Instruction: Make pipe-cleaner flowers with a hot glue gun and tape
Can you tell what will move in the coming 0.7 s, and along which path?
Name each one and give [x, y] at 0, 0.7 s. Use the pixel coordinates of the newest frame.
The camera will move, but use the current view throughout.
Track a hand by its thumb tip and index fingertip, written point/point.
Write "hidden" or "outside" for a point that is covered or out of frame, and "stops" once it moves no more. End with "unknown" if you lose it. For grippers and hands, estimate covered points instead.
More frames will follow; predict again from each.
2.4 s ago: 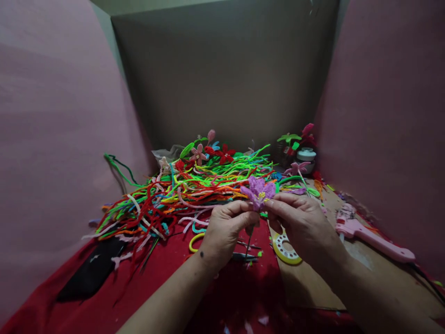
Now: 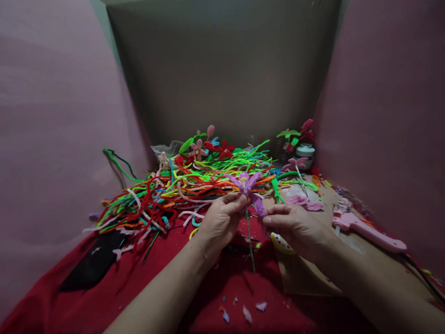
purple pipe-cleaner petal: [259, 208] [271, 196]
left hand: [249, 198]/[245, 197] [258, 203]/[254, 204]
right hand: [263, 222]/[264, 219] [265, 209]/[266, 205]

